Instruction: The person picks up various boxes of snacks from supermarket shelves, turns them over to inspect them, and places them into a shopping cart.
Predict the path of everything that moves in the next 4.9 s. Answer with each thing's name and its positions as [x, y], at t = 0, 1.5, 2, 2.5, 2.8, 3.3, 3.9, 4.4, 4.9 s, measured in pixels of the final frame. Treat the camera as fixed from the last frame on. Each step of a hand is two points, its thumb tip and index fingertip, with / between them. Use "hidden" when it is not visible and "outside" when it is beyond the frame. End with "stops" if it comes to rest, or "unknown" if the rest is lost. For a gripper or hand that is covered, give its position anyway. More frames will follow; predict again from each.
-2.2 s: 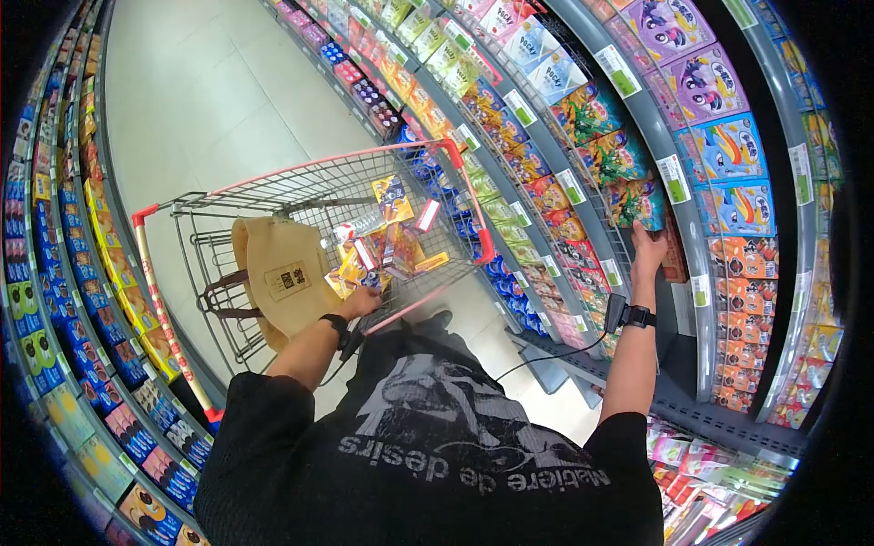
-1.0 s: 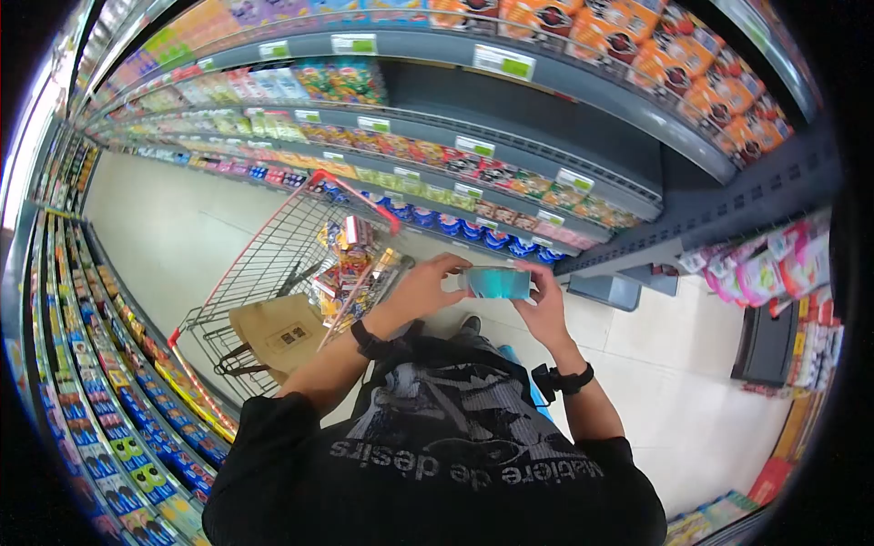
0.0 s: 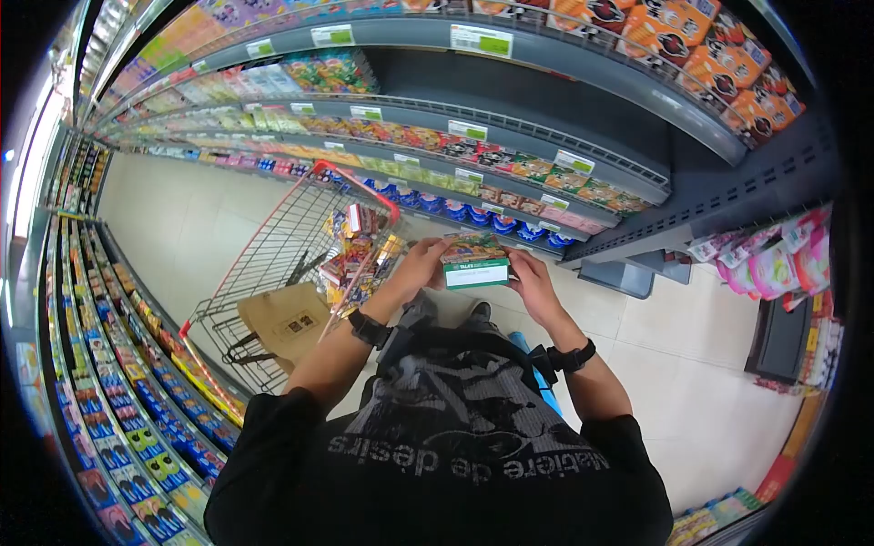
green and teal cartoon snack box: [475, 262] [366, 233] [351, 239] [373, 227] stops
green and teal cartoon snack box: [344, 71] [344, 71] [339, 69] [343, 82] [364, 177] [511, 259] [490, 265] [464, 248] [356, 224]
left hand: [445, 240]/[445, 244] [329, 229]/[326, 222] [324, 249]/[315, 230] [340, 267]/[343, 259] [337, 233]/[339, 209] [474, 273]/[478, 240] [465, 238]/[470, 235] [443, 251]/[444, 232] [359, 225]/[374, 216]
right hand: [514, 255]/[500, 248] [354, 182]/[365, 156] [339, 74]/[357, 40] [356, 93]/[364, 65] [383, 188]/[392, 151] [526, 281]/[539, 261] [534, 272]/[524, 259] [487, 254]/[494, 229] [380, 237]/[395, 216]

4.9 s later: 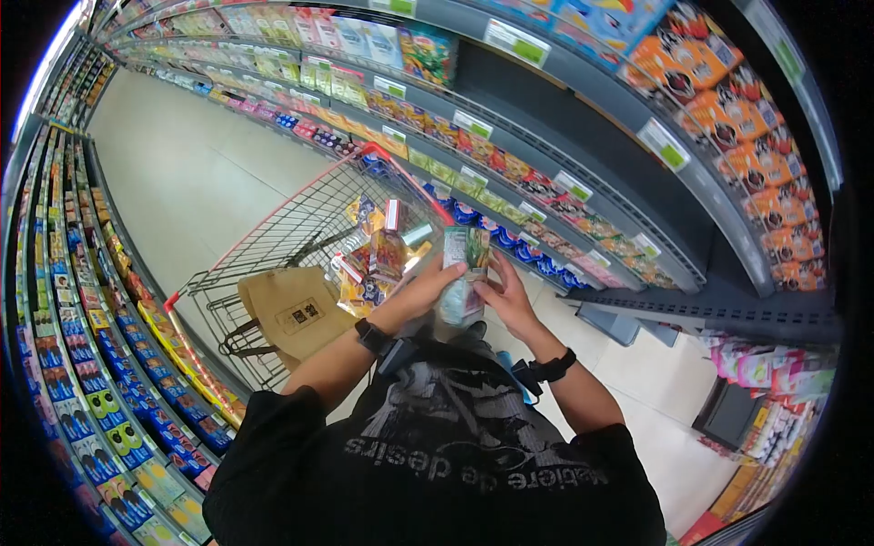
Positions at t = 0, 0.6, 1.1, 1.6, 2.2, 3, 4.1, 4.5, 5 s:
green and teal cartoon snack box: [464, 266] [354, 246] [347, 273] hidden hidden [386, 336] hidden hidden hidden
green and teal cartoon snack box: [429, 53] [429, 53] [436, 58] [496, 234] [592, 356] [531, 323] [394, 229] [385, 242] hidden
left hand: [463, 265]/[469, 251] [354, 237]/[351, 238] [344, 274]/[340, 272] [391, 278]/[383, 252] [578, 370]/[594, 338] [525, 321]/[514, 303] [400, 237]/[391, 223] [394, 254]/[380, 229] [480, 249]/[468, 221]
right hand: [479, 282]/[488, 257] [439, 114]/[463, 78] [440, 62]/[460, 40] [518, 254]/[536, 223] [600, 383]/[617, 366] [568, 337]/[566, 320] [393, 262]/[404, 228] [465, 274]/[463, 262] [745, 316]/[757, 301]

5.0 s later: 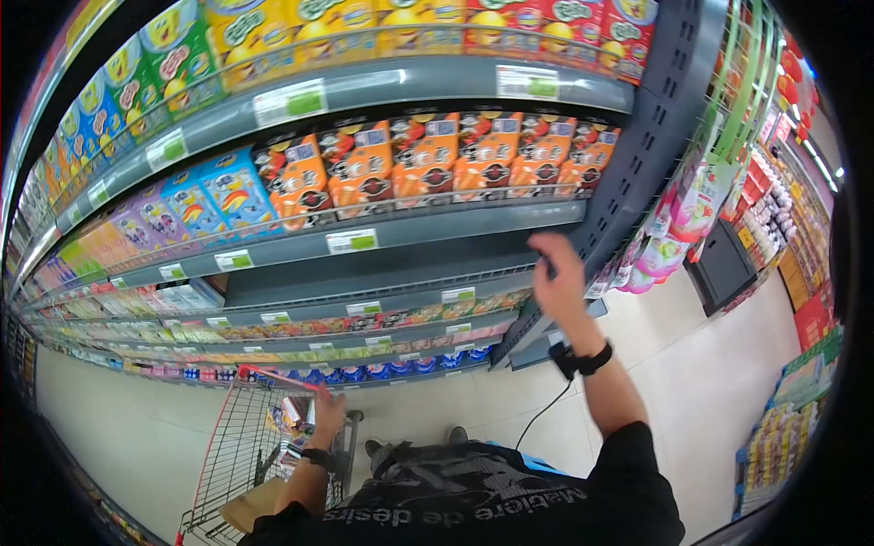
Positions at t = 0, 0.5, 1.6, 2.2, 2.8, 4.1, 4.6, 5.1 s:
orange and black NBA snack box: [587, 160] [580, 158] [594, 154] [559, 312] [407, 357] [278, 436] [274, 447] [273, 439]
left hand: [342, 396]/[324, 383] outside/[735, 420] [746, 447]/[797, 329] [539, 345]/[538, 310] [377, 406]/[360, 374] [250, 445]/[254, 430] [252, 445]/[266, 438] [243, 434]/[259, 426]
right hand: [539, 266]/[534, 245] [600, 147]/[597, 110] [625, 153]/[622, 128] [615, 314]/[614, 280] [429, 375]/[420, 355] [266, 448]/[270, 436] [274, 462]/[266, 447] [299, 441]/[293, 431]

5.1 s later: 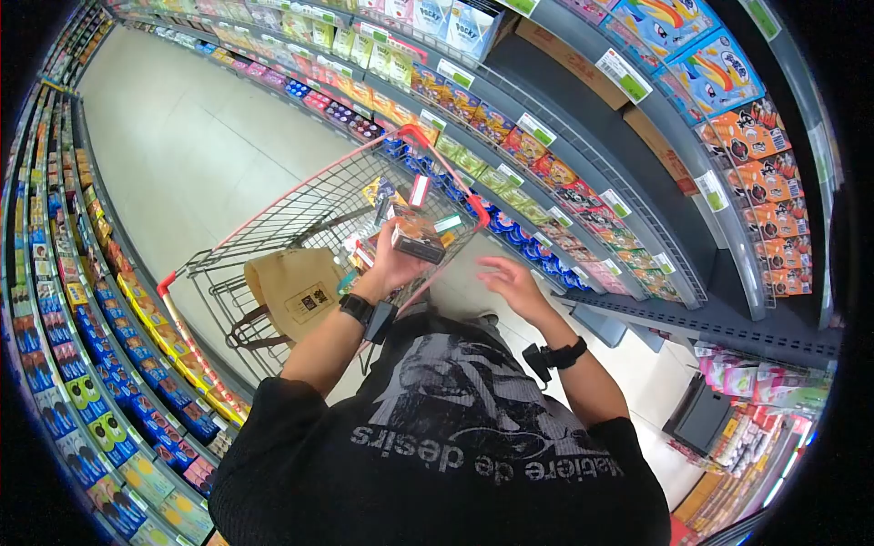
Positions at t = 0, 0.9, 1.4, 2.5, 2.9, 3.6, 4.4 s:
orange and black NBA snack box: [788, 281] [788, 281] [788, 281] [704, 346] [616, 279] [477, 255] [420, 250]
left hand: [400, 217]/[429, 221] [420, 247]/[412, 241] [658, 269]/[662, 264] [699, 349]/[721, 333] [624, 292]/[616, 246] [464, 255]/[459, 230] [417, 251]/[410, 239]
right hand: [487, 280]/[481, 260] [655, 301]/[656, 291] [799, 298]/[808, 294] [710, 355]/[729, 346] [652, 300]/[643, 283] [499, 264]/[503, 241] [420, 274]/[426, 241]

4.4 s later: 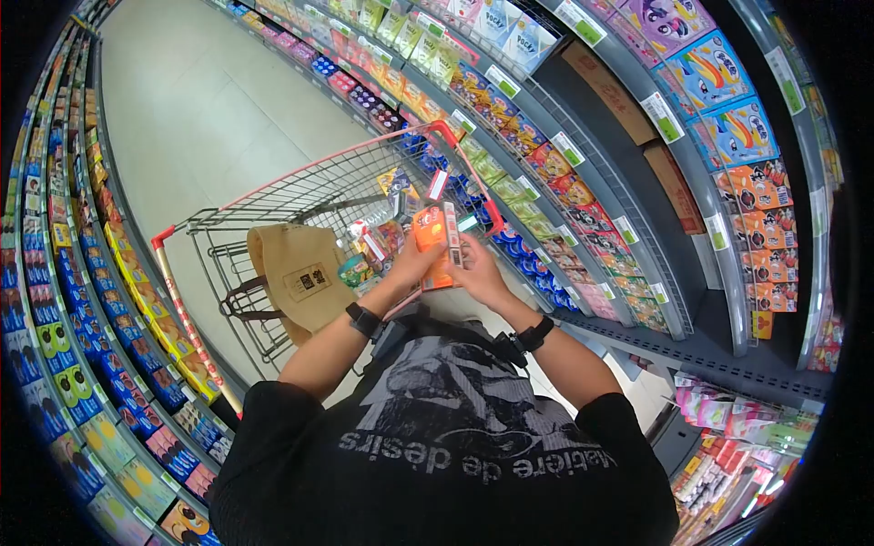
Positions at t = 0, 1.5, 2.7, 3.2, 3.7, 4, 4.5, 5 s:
orange and black NBA snack box: [438, 244] [349, 211] stops
orange and black NBA snack box: [774, 296] [774, 296] [767, 355] [747, 342] [590, 269] [523, 254] [449, 235] [405, 246]
left hand: [443, 243]/[435, 231] [634, 261]/[647, 242] [753, 335]/[778, 318] [721, 319]/[743, 305] [564, 258]/[560, 238] [494, 243]/[500, 234] [453, 254]/[446, 236] [408, 252]/[392, 228]
right hand: [445, 266]/[453, 235] [698, 308]/[706, 297] [764, 361]/[773, 352] [734, 349]/[753, 337] [612, 280]/[607, 264] [559, 254]/[547, 245] [457, 258]/[456, 234] [422, 259]/[425, 241]

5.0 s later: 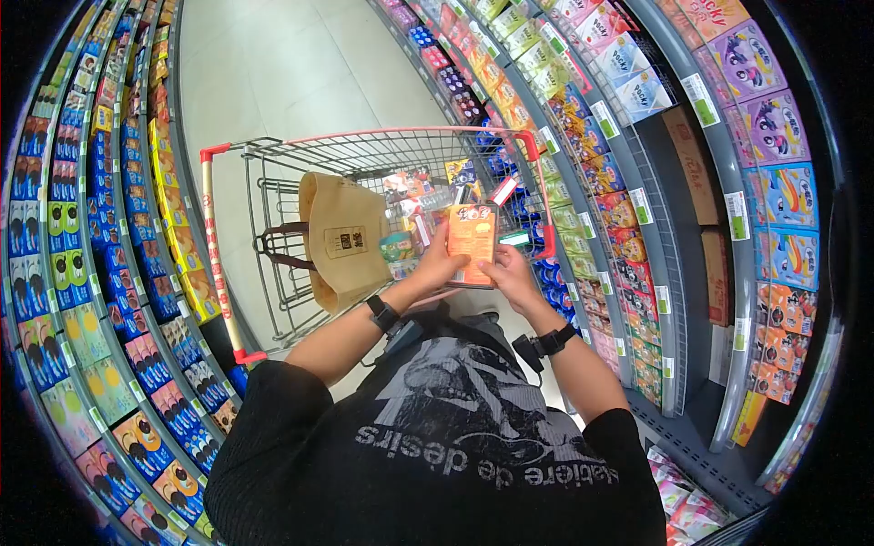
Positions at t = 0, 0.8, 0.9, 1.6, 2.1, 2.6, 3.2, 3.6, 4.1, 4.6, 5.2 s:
orange and black NBA snack box: [471, 246] [423, 243] [417, 242] [402, 211] stops
orange and black NBA snack box: [774, 382] [774, 382] [774, 382] [774, 382] [774, 382] [775, 380] [746, 438] [729, 438] [714, 360] [603, 304] [558, 263]
left hand: [470, 252]/[460, 222] [420, 244]/[417, 237] [415, 240]/[408, 233] [488, 243]/[480, 222] [685, 344]/[705, 327] [740, 408]/[763, 398] [749, 419]/[766, 413] [733, 419]/[749, 415] [698, 370]/[720, 350] [593, 285]/[588, 275] [536, 263]/[539, 234]
right hand: [480, 263]/[486, 245] [473, 276]/[468, 269] [485, 274]/[479, 268] [635, 327]/[638, 314] [719, 413]/[732, 409] [767, 405]/[780, 398] [742, 448]/[758, 447] [730, 447]/[741, 447] [711, 396]/[723, 379] [639, 319]/[629, 302] [583, 276]/[583, 257]

